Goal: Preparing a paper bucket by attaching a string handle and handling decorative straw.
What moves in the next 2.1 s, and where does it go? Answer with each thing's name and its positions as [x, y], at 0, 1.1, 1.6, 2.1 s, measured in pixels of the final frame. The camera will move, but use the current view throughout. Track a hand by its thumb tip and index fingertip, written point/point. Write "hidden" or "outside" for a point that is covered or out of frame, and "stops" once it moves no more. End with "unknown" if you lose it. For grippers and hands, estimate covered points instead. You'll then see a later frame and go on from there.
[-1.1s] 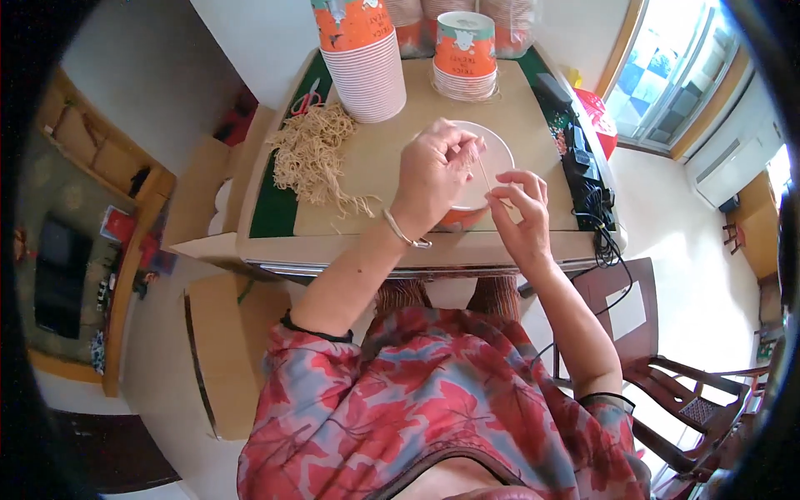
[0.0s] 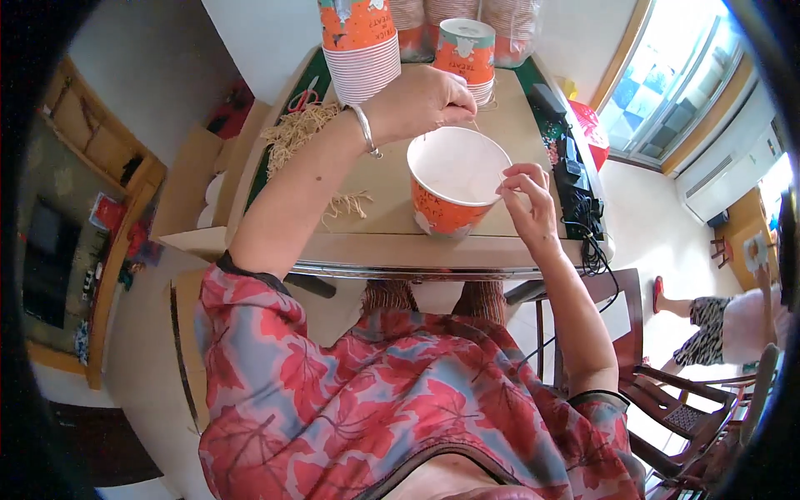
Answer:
orange paper bucket: [456, 185] [451, 184] [477, 113] [493, 15]
tan string handle: [478, 131] [472, 110] hidden hidden
left hand: [470, 120]/[468, 113] [458, 93]/[458, 90] [415, 126]/[419, 129] [424, 174]/[429, 175]
right hand: [506, 194]/[505, 192] [473, 204]/[468, 195] [538, 96]/[526, 97] [545, 32]/[530, 21]

